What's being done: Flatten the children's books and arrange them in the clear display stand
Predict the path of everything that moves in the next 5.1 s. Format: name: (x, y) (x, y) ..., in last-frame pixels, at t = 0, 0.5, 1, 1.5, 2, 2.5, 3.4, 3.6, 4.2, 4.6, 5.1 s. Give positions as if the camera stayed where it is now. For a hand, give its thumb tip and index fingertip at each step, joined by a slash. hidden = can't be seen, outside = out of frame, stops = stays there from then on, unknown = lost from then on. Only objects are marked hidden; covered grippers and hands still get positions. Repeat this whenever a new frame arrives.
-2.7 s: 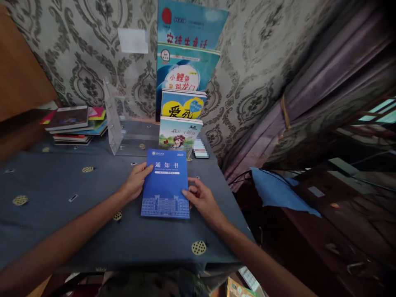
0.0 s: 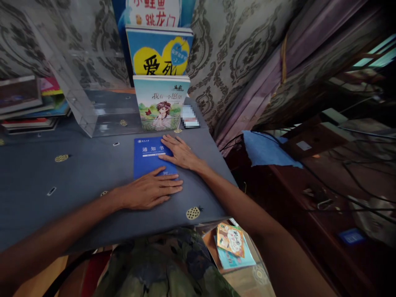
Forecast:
blue booklet with white title: (155, 163) (156, 165) (156, 165) (155, 164) (154, 166) (156, 166) (157, 167) (158, 166) (164, 128) (159, 135) (166, 119)
left hand: (170, 198)/(185, 192) (136, 151)/(142, 143) (131, 204)/(149, 195) (168, 197)/(177, 186) (141, 156)/(144, 146) (141, 155)/(143, 145) (149, 146)/(141, 142) (146, 142)/(141, 140) (143, 138)/(151, 129) (145, 140)/(149, 138) (145, 115)/(149, 114)

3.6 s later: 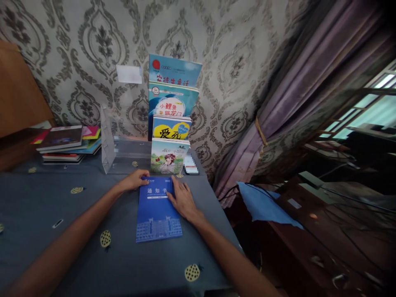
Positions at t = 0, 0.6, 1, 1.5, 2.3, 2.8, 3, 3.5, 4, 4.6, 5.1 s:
blue booklet with white title: (158, 208) (169, 174) (165, 179) (171, 167) (168, 157) stops
left hand: (152, 182)/(148, 180) (153, 180)/(159, 173) (153, 181)/(156, 180) (157, 163)/(160, 162) (153, 157)/(153, 159) (152, 159)/(149, 157) (153, 159)/(150, 157) (152, 160)/(149, 158) (153, 160)/(149, 159) (153, 161)/(149, 160) (154, 153)/(150, 152)
right hand: (169, 193)/(170, 176) (179, 181)/(178, 186) (177, 183)/(173, 184) (184, 169)/(178, 163) (182, 161)/(179, 163) (182, 162)/(179, 162) (184, 161)/(180, 161) (184, 161)/(182, 162) (185, 159)/(181, 154) (184, 160)/(180, 155) (185, 161)/(184, 154)

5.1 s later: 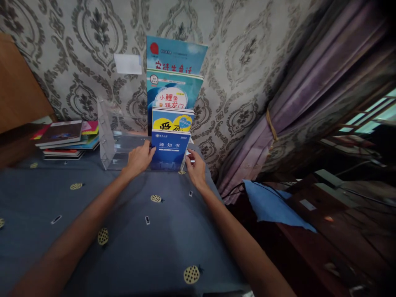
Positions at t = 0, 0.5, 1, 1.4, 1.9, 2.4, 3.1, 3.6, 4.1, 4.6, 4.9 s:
paperback with purple cartoon cover and brown back: (61, 133) (61, 133) (61, 133) (61, 133) (61, 129) (62, 131) (62, 178) (82, 213) (143, 216) (146, 212) (148, 212)
left hand: (154, 148)/(150, 147) (154, 153)/(150, 151) (148, 160)/(147, 155) (104, 165)/(111, 163) (70, 143)/(70, 132) (60, 143)/(69, 135) (55, 196)/(72, 182) (59, 243)/(89, 218) (132, 245)/(151, 222) (143, 189)/(147, 182) (142, 186)/(147, 181)
right hand: (187, 157)/(186, 149) (187, 158)/(186, 151) (185, 163)/(184, 155) (176, 178)/(176, 170) (173, 181)/(172, 177) (171, 179)/(169, 180) (169, 184)/(164, 184) (169, 185)/(163, 184) (170, 183)/(165, 180) (148, 194)/(143, 184) (152, 195)/(149, 184)

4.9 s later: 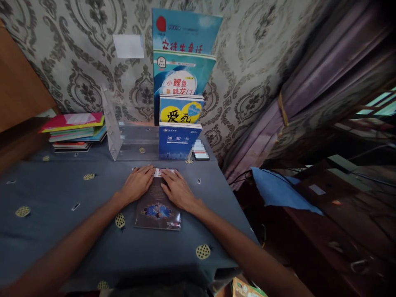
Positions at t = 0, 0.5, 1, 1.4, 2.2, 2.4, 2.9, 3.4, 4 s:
paperback with purple cartoon cover and brown back: (159, 200) (159, 199) (159, 198) (160, 197) (159, 198) (159, 199) (159, 199) (148, 191) (150, 186)
left hand: (152, 176)/(156, 171) (151, 176)/(156, 171) (163, 199)/(178, 195) (159, 211)/(180, 215) (143, 178)/(151, 172) (138, 183)/(148, 180) (141, 239)/(153, 226) (121, 193)/(132, 189) (169, 190)/(166, 186)
right hand: (162, 185)/(158, 174) (174, 181)/(169, 173) (174, 180)/(169, 169) (173, 182)/(170, 169) (173, 183)/(169, 171) (173, 182)/(169, 171) (173, 182)/(169, 171) (178, 174)/(173, 168) (181, 170)/(175, 166)

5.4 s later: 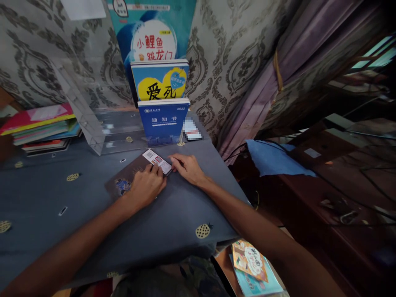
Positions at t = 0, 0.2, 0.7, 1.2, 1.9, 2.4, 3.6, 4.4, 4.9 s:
left hand: (165, 177)/(160, 174) (164, 176)/(159, 173) (158, 172)/(153, 169) (158, 171)/(154, 170) (158, 187)/(155, 171) (153, 203)/(157, 177) (152, 201)/(155, 184) (133, 176)/(133, 169) (144, 192)/(148, 182)
right hand: (170, 159)/(165, 163) (170, 159)/(166, 159) (167, 160)/(161, 157) (169, 160)/(162, 155) (162, 165)/(154, 159) (155, 161)/(149, 154) (151, 200)/(147, 177) (162, 197)/(153, 186) (169, 186)/(159, 177)

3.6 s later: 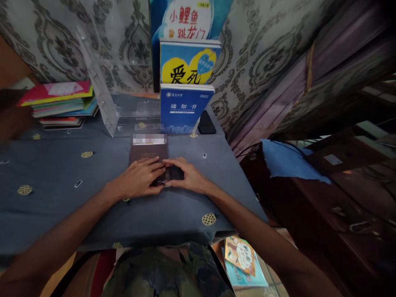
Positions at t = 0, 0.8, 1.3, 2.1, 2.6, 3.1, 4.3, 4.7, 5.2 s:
paperback with purple cartoon cover and brown back: (149, 161) (150, 165) (150, 166) (151, 165) (150, 186) (160, 201) (156, 167) stops
left hand: (162, 185)/(166, 171) (145, 160)/(145, 153) (156, 176)/(160, 167) (150, 205)/(161, 179) (146, 248)/(163, 203) (151, 232)/(164, 216) (142, 145)/(139, 152) (165, 155)/(168, 146) (163, 154)/(163, 145)
right hand: (163, 184)/(160, 162) (172, 183)/(165, 172) (180, 174)/(171, 164) (174, 183)/(166, 162) (178, 224)/(168, 188) (188, 227)/(178, 209) (175, 155)/(180, 164) (168, 150)/(161, 141) (168, 151)/(162, 141)

